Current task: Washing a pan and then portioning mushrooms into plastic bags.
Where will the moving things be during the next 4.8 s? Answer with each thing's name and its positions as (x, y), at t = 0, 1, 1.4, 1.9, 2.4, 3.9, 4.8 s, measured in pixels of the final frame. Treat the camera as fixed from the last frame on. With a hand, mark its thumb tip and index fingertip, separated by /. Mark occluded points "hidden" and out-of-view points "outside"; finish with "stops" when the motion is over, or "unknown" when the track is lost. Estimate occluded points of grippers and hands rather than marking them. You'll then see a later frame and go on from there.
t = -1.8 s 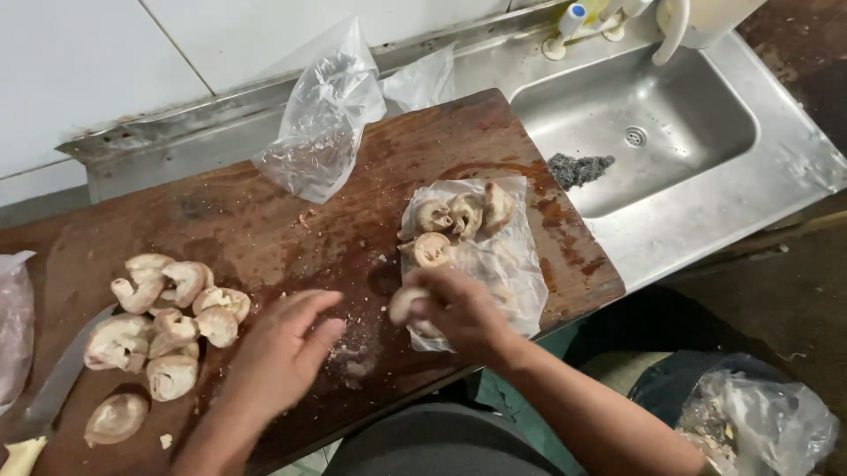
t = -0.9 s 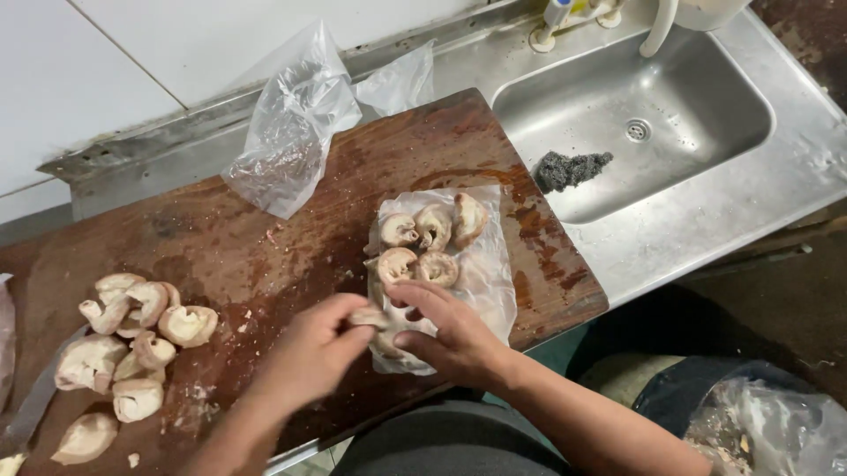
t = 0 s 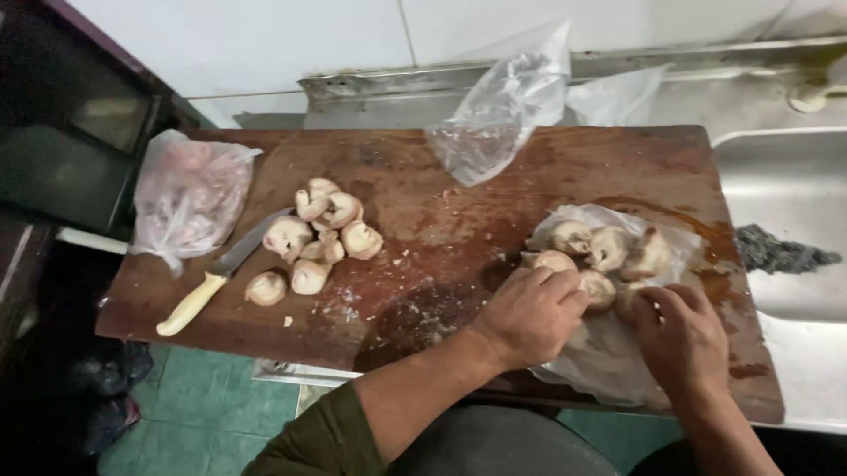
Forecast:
ragged pale mushroom piece: (330, 243) (461, 340) (529, 306) stops
wide curled mushroom piece: (361, 239) (361, 239) (361, 239) (355, 241) (563, 323) (581, 333) (578, 321)
brown-edged mushroom piece: hidden hidden hidden hidden hidden (608, 377) (609, 349)
left hand: (564, 303)/(567, 292) (439, 347)/(455, 325) (524, 312)/(533, 292) (348, 244)/(355, 220) (560, 327)/(554, 313) (602, 387)/(606, 369) (521, 204)/(506, 164)
right hand: (638, 301)/(645, 292) (449, 345)/(458, 337) (547, 308)/(559, 306) (575, 314)/(588, 307) (599, 358)/(614, 328) (633, 371)/(639, 352) (620, 358)/(640, 332)

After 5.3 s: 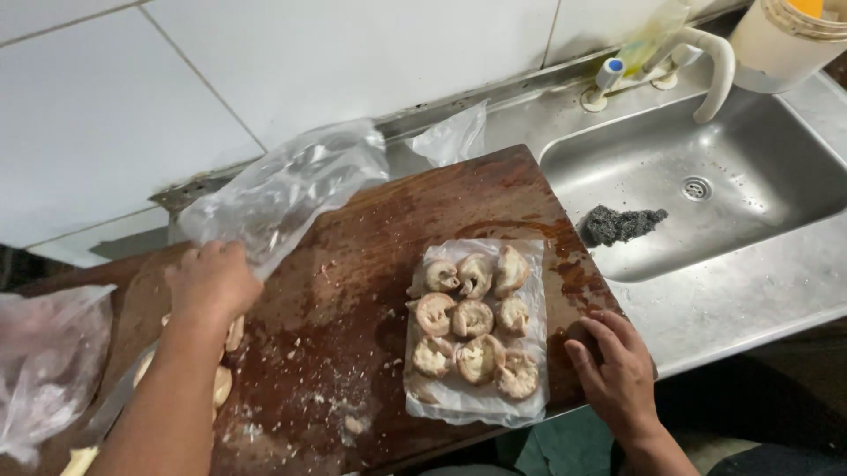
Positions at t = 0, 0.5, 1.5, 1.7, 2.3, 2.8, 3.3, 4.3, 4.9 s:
large clear plastic bag: (285, 192) (273, 221) stops
small translucent plastic sheet: (451, 138) (457, 132) (494, 323) (489, 315) (476, 322) (472, 325) (481, 336) (465, 348) (465, 348)
beige rounded mushroom piece: (221, 385) (221, 385) (221, 385) (221, 385) (221, 385) (221, 385) (221, 385) (199, 413) (443, 293)
left hand: (251, 282)/(240, 252) (463, 138)/(437, 101) (468, 355)/(435, 289) (444, 327)/(430, 319) (418, 342)/(396, 309) (405, 340)/(392, 318) (478, 418)/(472, 365) (182, 456)/(165, 431) (149, 473)/(126, 446)
right hand: (571, 342)/(585, 321) (579, 338)/(595, 315) (531, 321)/(505, 284) (546, 342)/(495, 273) (518, 252)/(501, 237) (506, 243)/(501, 237) (444, 328)/(448, 271) outside/(229, 420) (439, 287)/(450, 268)

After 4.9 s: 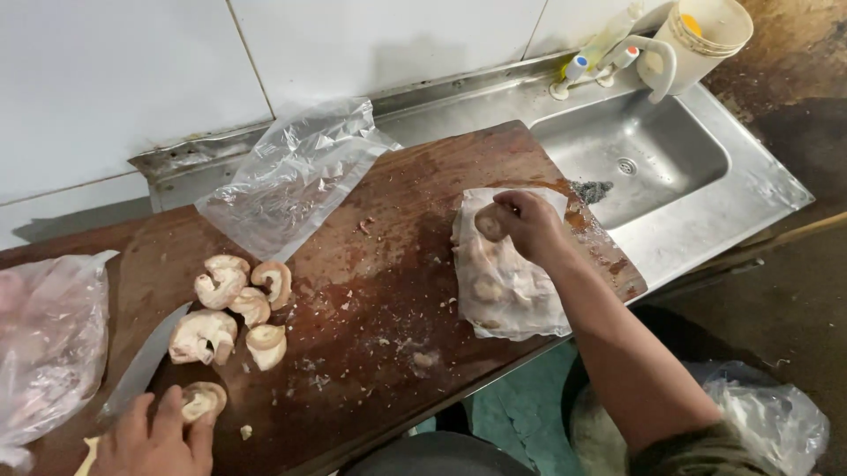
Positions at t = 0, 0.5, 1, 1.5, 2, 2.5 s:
oval mushroom cap: (201, 401) (173, 398) (513, 276) (507, 227) (505, 222) (518, 222)
left hand: (207, 418)/(176, 393) (186, 412)/(163, 405) (524, 290)/(511, 270) (494, 226)/(495, 214) (493, 226)/(494, 223) (417, 226)/(404, 216)
right hand: (497, 211)/(501, 198) (488, 211)/(488, 198) (523, 277)/(510, 263) (532, 216)/(528, 213) (519, 218)/(518, 203) (531, 217)/(530, 211)

